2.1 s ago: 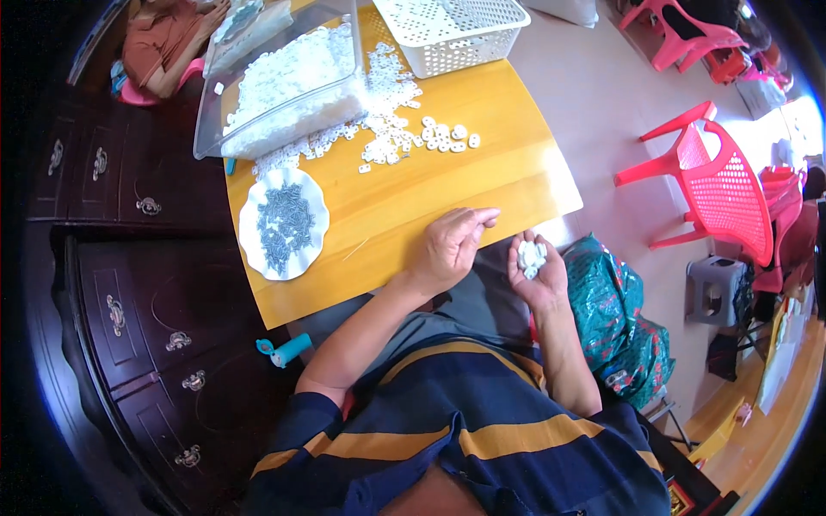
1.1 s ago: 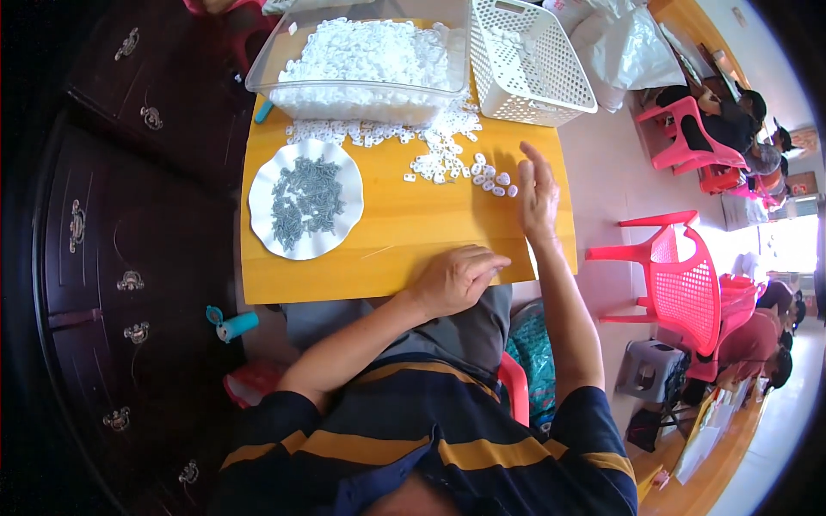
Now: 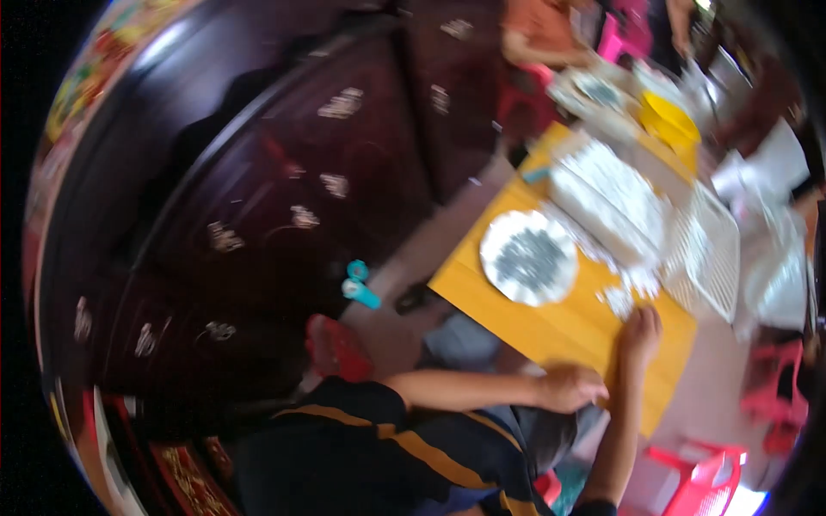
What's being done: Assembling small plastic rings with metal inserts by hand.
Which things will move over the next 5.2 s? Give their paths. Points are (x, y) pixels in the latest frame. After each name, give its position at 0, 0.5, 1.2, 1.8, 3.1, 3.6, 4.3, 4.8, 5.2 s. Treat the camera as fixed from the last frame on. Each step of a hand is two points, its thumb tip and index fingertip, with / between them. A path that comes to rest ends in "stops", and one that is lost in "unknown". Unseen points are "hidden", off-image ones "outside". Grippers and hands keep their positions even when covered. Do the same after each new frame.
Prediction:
left hand: (593, 397)/(601, 396) (577, 376)/(585, 371) (569, 339)/(578, 333) (595, 311)/(612, 300) (598, 283)/(616, 272) (590, 308)/(605, 292) (555, 277)/(565, 261) (529, 253)/(532, 237) (531, 256)/(537, 245)
right hand: (641, 313)/(639, 313) (636, 321)/(641, 316) (632, 339)/(648, 327) (631, 357)/(645, 344) (633, 362)/(640, 349) (631, 359)/(637, 347) (624, 355)/(631, 343) (600, 328)/(604, 321) (591, 315)/(594, 301)

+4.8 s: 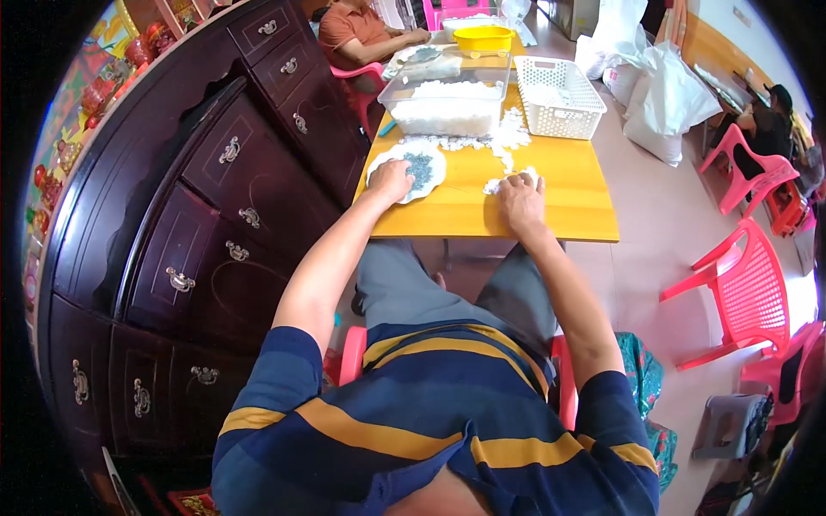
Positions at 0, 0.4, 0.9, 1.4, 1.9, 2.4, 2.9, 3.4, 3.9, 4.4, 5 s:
left hand: (411, 178)/(408, 168) (415, 180)/(416, 171) (413, 177)/(414, 170) (411, 176)/(413, 173) (411, 172)/(412, 172) (409, 170)/(409, 170) (417, 175)/(416, 172) (415, 166)/(413, 168) (487, 167)/(485, 167) (497, 168)/(495, 169) (489, 224)/(485, 222)
right hand: (503, 193)/(505, 188) (489, 189)/(485, 179) (495, 195)/(485, 179) (490, 183)/(481, 166) (534, 181)/(531, 165) (538, 191)/(539, 182) (535, 191)/(536, 185) (534, 191)/(535, 185) (535, 191)/(535, 184) (536, 192)/(536, 186) (497, 214)/(494, 224)

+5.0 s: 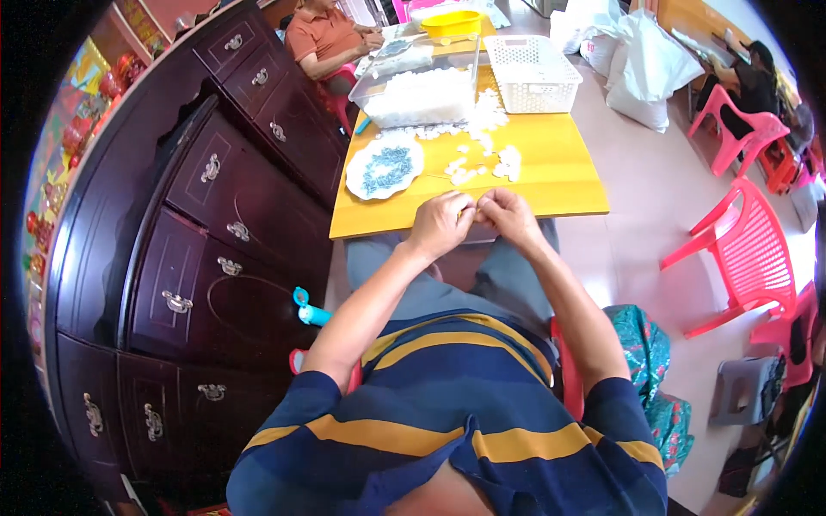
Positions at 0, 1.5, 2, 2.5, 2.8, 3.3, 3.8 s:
left hand: (471, 209)/(467, 208) (460, 236)/(458, 238) (463, 232)/(460, 229) (469, 214)/(466, 214) (456, 214)/(452, 215) (463, 201)/(459, 201) (473, 190)/(468, 190)
right hand: (479, 198)/(478, 209) (490, 173)/(486, 168) (491, 175)/(488, 176) (509, 196)/(505, 193) stops

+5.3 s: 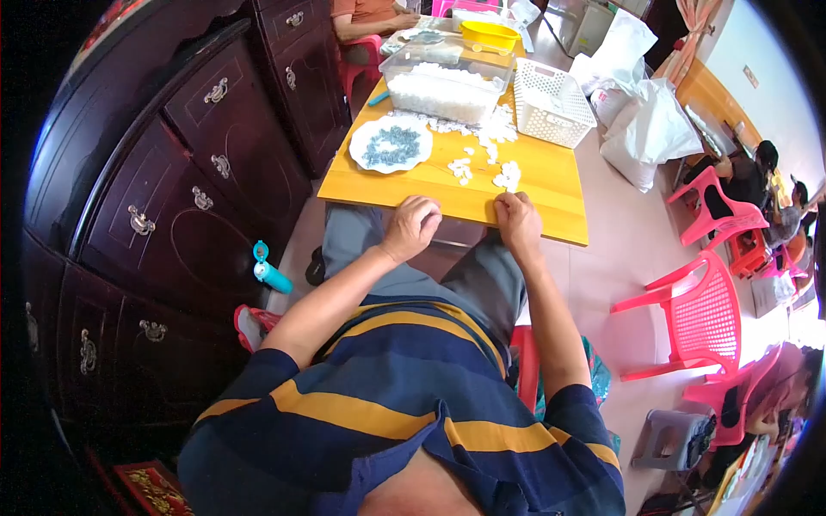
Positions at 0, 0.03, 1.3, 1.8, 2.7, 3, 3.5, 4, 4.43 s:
left hand: (439, 216)/(435, 215) (438, 216)/(434, 215) (465, 236)/(465, 232) (463, 238)/(462, 235) (457, 234)/(457, 231) (456, 238)/(455, 234) (457, 242)/(455, 238) stops
right hand: (501, 203)/(501, 202) (500, 203)/(502, 203) (467, 244)/(469, 251) (466, 241)/(467, 247) (473, 241)/(473, 235) (469, 246)/(471, 241) stops

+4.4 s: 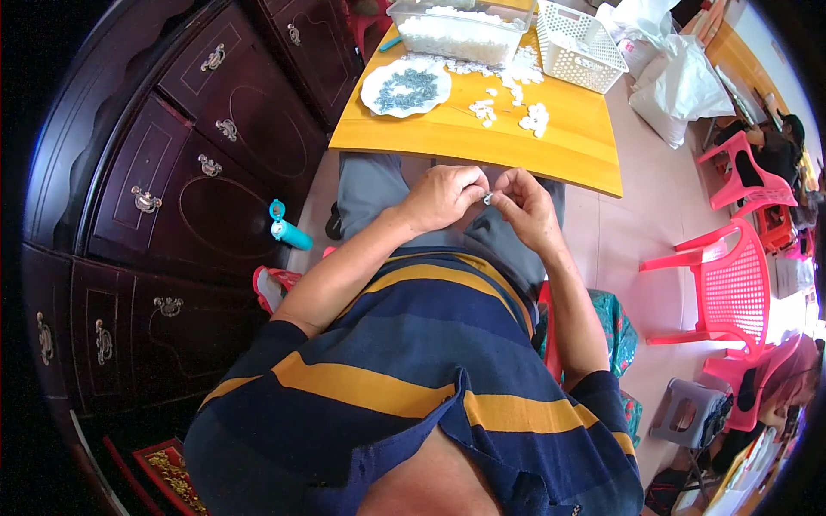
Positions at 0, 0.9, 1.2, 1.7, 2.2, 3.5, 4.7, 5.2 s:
white plastic ring base: (488, 199) (508, 181) (530, 171) (529, 172) (526, 173) (513, 176) (540, 163) (530, 166)
left hand: (482, 190)/(481, 187) (486, 158)/(491, 146) (514, 147)/(521, 128) (513, 146)/(510, 140) (511, 147)/(510, 143) (487, 171)/(493, 169) (535, 197)/(537, 195) (528, 220)/(534, 212)
right hand: (494, 197)/(499, 192) (512, 181)/(518, 178) (533, 172)/(533, 166) (532, 172)/(532, 168) (530, 174)/(529, 170) (518, 177)/(516, 174) (542, 163)/(543, 157) (531, 168)/(529, 164)

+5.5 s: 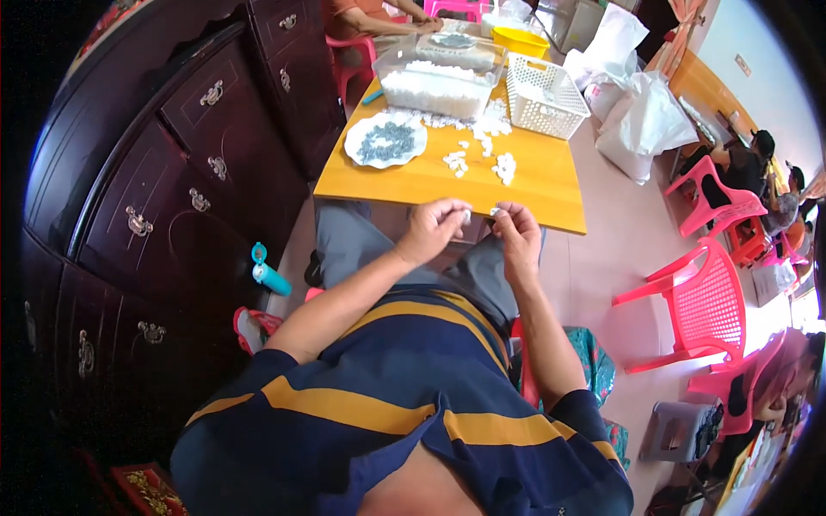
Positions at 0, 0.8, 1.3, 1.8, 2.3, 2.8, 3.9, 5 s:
white plastic ring base: (494, 212) (467, 230) (467, 230) (466, 232) (465, 232) (467, 231) (466, 233) (466, 226)
left hand: (463, 215)/(471, 213) (458, 212)/(465, 209) (459, 213)/(466, 211) (458, 214)/(466, 212) (459, 215)/(466, 214) (460, 217)/(467, 214) (463, 225)/(469, 221) (467, 233)/(473, 218)
right hand: (499, 212)/(498, 207) (472, 229)/(474, 224) (472, 231)/(474, 225) (472, 231)/(473, 227) (472, 231)/(473, 227) (472, 231)/(474, 226) (471, 232)/(475, 225) (476, 221)/(470, 228)

